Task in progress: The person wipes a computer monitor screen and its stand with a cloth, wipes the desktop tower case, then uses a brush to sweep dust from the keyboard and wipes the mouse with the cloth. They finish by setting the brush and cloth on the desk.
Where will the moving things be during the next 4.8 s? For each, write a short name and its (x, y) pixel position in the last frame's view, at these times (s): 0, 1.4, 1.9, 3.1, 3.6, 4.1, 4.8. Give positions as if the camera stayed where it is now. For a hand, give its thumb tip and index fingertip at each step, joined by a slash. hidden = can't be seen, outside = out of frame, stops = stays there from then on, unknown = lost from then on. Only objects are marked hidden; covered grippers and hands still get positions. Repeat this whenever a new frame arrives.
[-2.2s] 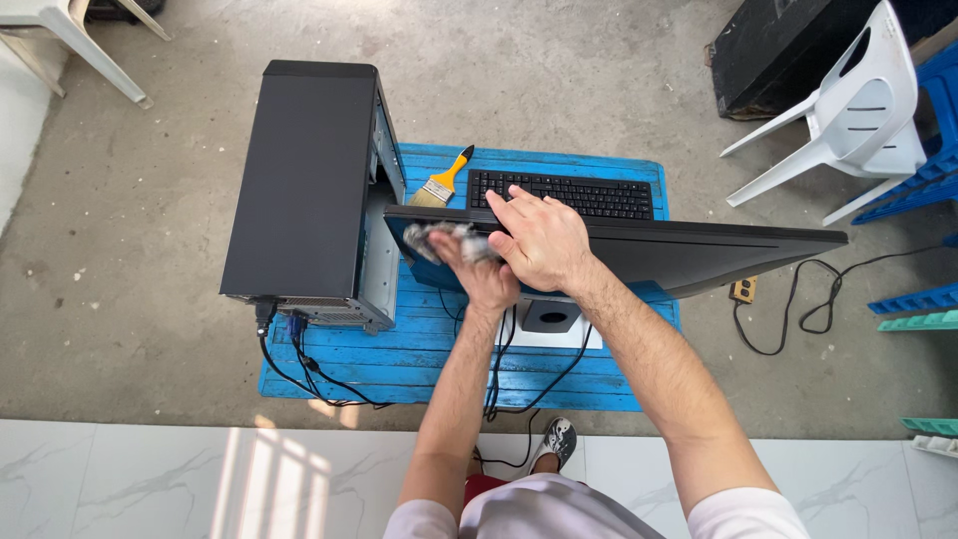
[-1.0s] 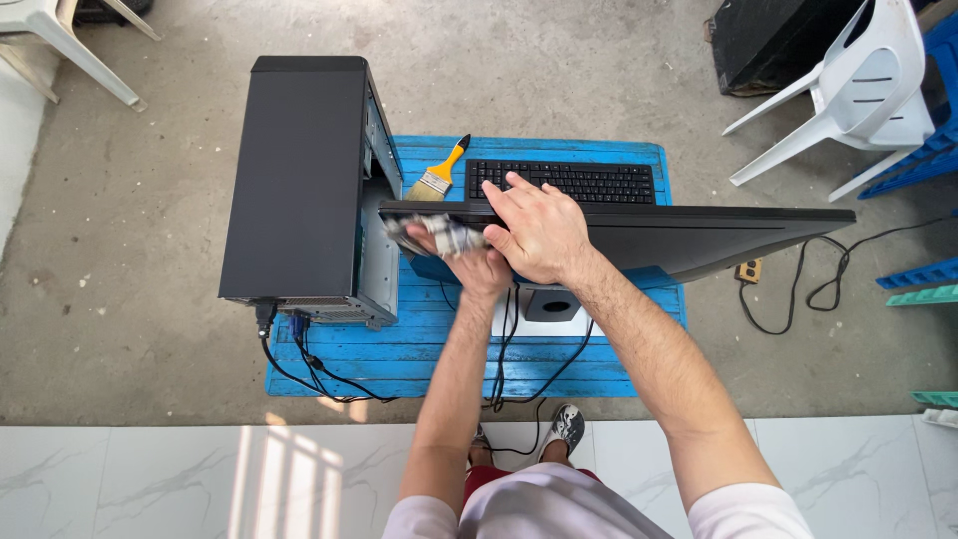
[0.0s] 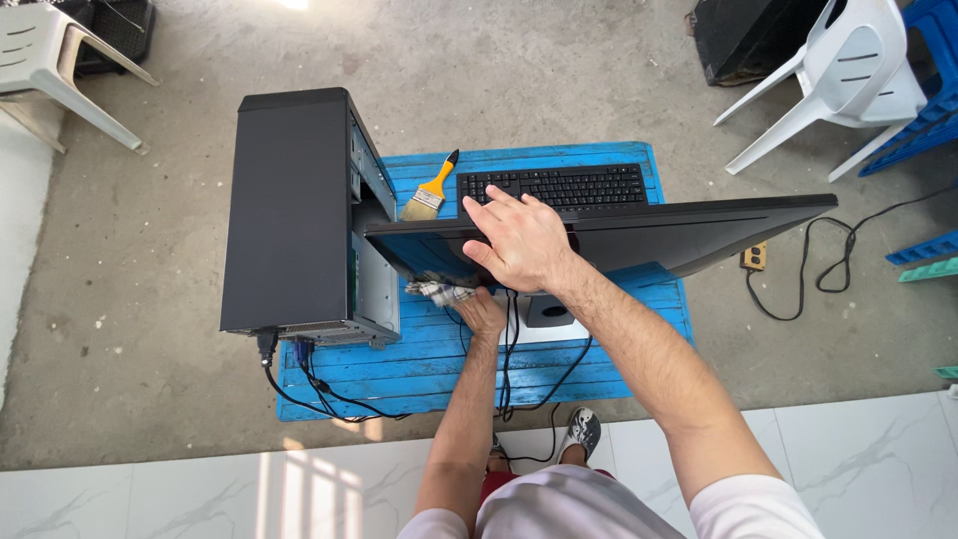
plaid cloth: (439, 292) (410, 286) (434, 284) (408, 271) (446, 225) (502, 214) (482, 219)
left hand: (482, 280)/(459, 259) (436, 272)/(417, 261) (490, 287)/(436, 274) (473, 277)/(422, 257) (506, 262)/(470, 198) (437, 254)/(419, 199) (443, 258)/(423, 204)
right hand: (465, 249)/(473, 201) (465, 252)/(474, 200) (464, 252)/(473, 200) (466, 250)/(474, 198) (506, 233)/(499, 165) (487, 278)/(499, 210) (445, 289)/(466, 216)

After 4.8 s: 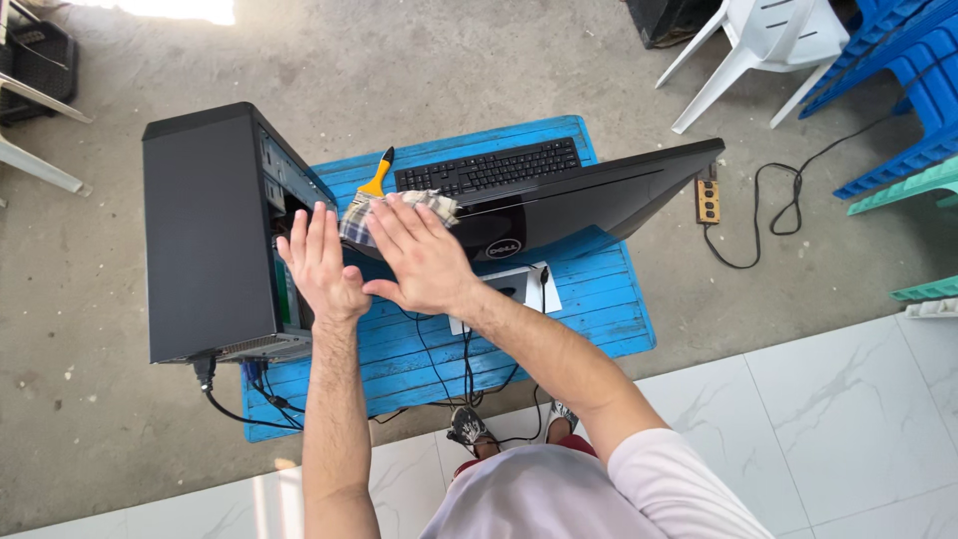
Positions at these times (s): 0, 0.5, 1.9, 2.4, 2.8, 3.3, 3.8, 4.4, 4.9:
plaid cloth: (394, 216) (673, 152) (341, 229) (587, 175) (540, 183) (373, 224) (669, 156) (353, 218) (528, 200)
left hand: (353, 261)/(332, 210) (351, 255)/(334, 206) (291, 254)/(297, 232) (292, 246)/(291, 229) (287, 246)/(289, 230) (292, 246)/(295, 230) (280, 249)/(292, 236) (351, 263)/(314, 223) (539, 251)/(502, 190)
right hand: (368, 290)/(377, 215) (629, 184)/(659, 140) (329, 298)/(326, 228) (568, 225)/(580, 167) (512, 240)/(527, 175) (372, 285)/(365, 219) (623, 201)/(646, 154) (340, 278)/(325, 216) (612, 211)/(621, 152)

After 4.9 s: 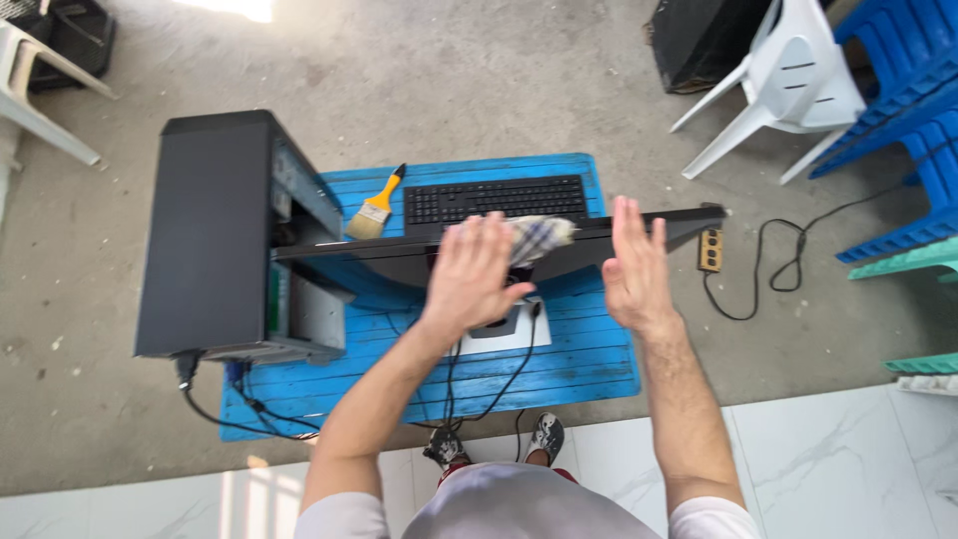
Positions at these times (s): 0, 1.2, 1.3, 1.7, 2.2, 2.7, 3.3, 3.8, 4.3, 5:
plaid cloth: (527, 238) (312, 254) (351, 293) (436, 467) (389, 538) (343, 458) (189, 303) (215, 311) (201, 290) (229, 377)
left hand: (532, 289)/(503, 225) (305, 287)/(293, 265) (341, 333)/(335, 312) (417, 456)/(428, 456) (369, 521)/(380, 523) (257, 518)/(276, 515) (203, 468)/(222, 461) (187, 409)/(205, 399) (163, 284)/(160, 248) (198, 284)/(220, 254)
right hand: (607, 261)/(622, 203) (490, 380)/(505, 351) (476, 406)/(487, 376) (438, 468)/(441, 454) outside/(398, 534) (345, 464)/(347, 451) (184, 343)/(227, 279) (203, 377)/(215, 311) (165, 357)/(197, 294) (240, 406)/(259, 378)

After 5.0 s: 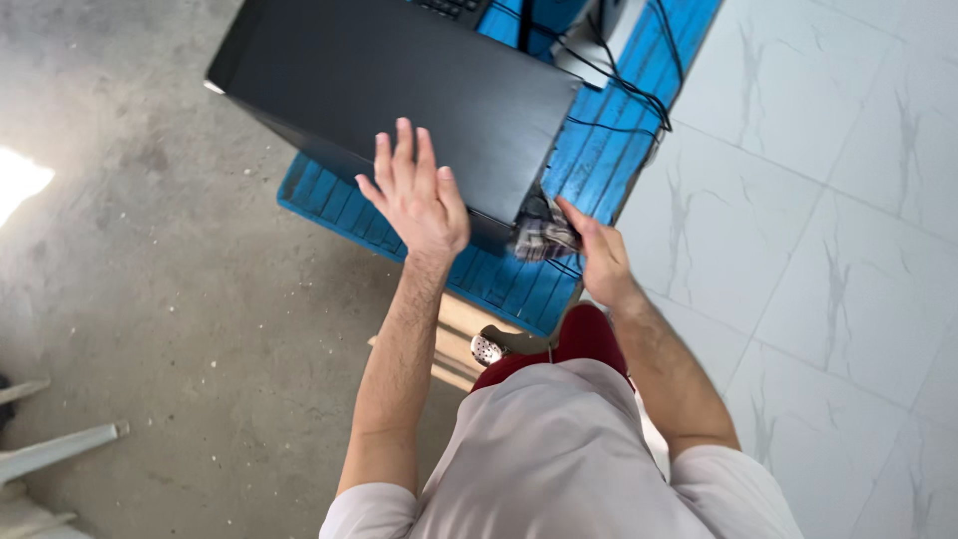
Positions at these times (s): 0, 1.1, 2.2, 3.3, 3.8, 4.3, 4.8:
plaid cloth: (545, 231) (556, 148) (574, 123) (560, 166) (542, 157) (543, 162) (540, 171)
left hand: (446, 170)/(424, 132) (524, 153)/(500, 107) (528, 155)/(511, 108) (528, 143)/(513, 100) stops
right hand: (592, 220)/(565, 202) (560, 203)/(537, 167) (578, 137)/(521, 130) (565, 158)/(558, 149) (534, 174)/(541, 152) (538, 152)/(541, 150) (536, 173)/(546, 164)

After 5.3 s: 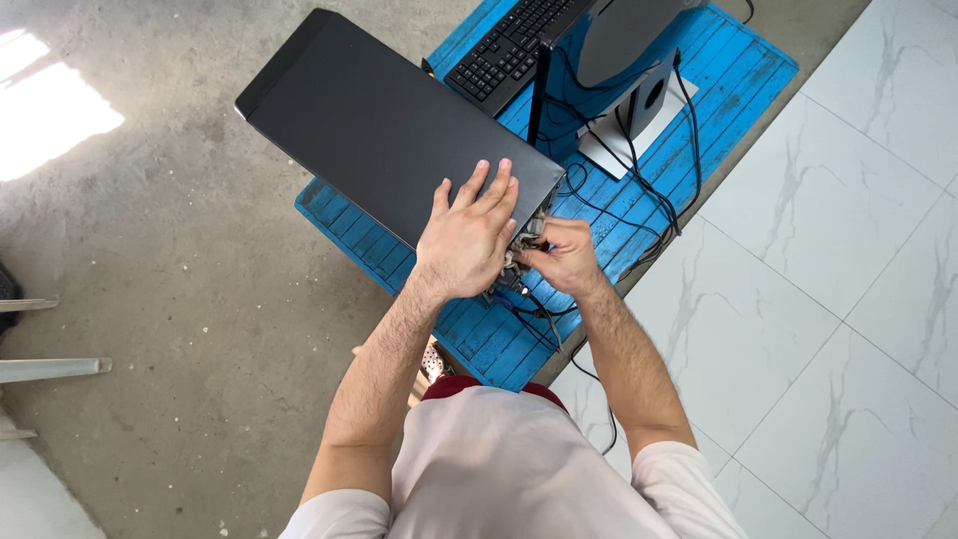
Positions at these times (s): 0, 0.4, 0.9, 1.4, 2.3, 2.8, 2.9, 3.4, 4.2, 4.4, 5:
plaid cloth: (525, 240) (517, 275) (592, 219) (555, 164) (518, 213) (404, 185) (375, 177) (349, 121) (331, 80) (401, 136) (473, 234)
left hand: (507, 220)/(509, 177) (506, 223)/(508, 181) (509, 224)/(511, 183) (469, 272)/(472, 221) (402, 258)/(381, 215) (306, 129)/(279, 102) (307, 129)/(285, 101) (316, 141)/(298, 106) (313, 145)/(318, 134) (314, 150)/(322, 109) (315, 146)/(333, 93)
right hand: (520, 241)/(522, 236) (534, 280)/(529, 269) (618, 210)/(596, 209) (560, 171)/(559, 152) (505, 264)/(519, 198) (388, 238)/(418, 169) (372, 227)/(396, 160) (324, 163)/(359, 98) (294, 114)/(343, 69) (365, 164)/(423, 129) (431, 212)/(505, 224)

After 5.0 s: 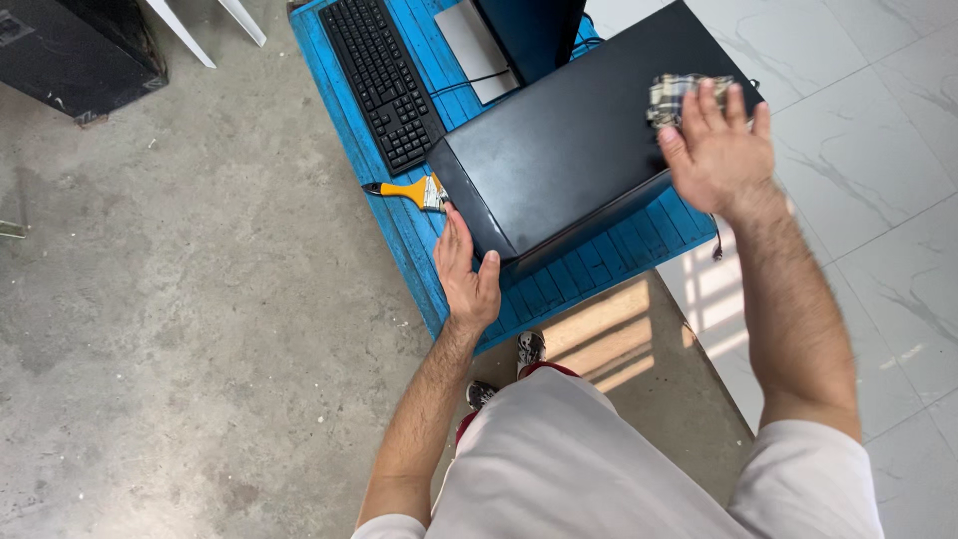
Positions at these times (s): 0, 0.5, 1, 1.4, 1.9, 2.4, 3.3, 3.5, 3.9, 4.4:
plaid cloth: (687, 102) (448, 167) (472, 219) (616, 162) (666, 180) (472, 327) (455, 261) stops
yellow-handled paintbrush: (418, 192) (418, 192) (418, 192) (418, 192) (418, 192) (418, 192) (408, 185) (356, 161) (287, 225) (282, 186)
left hand: (492, 251)/(453, 211) (487, 257)/(454, 219) (482, 257)/(456, 217) (479, 255)/(482, 215) (482, 252)/(485, 218) (439, 286)/(433, 251) (338, 362)/(331, 355) (320, 375)/(313, 368) (341, 302)/(348, 245) (370, 236)/(407, 214)
right hand: (642, 138)/(677, 82) (451, 210)/(446, 151) (501, 260)/(475, 202) (618, 233)/(633, 156) (676, 198)/(711, 155) (478, 331)/(468, 313) (416, 200)/(416, 186) (383, 180)/(383, 168) (361, 266)/(378, 249) (327, 270)/(362, 247)

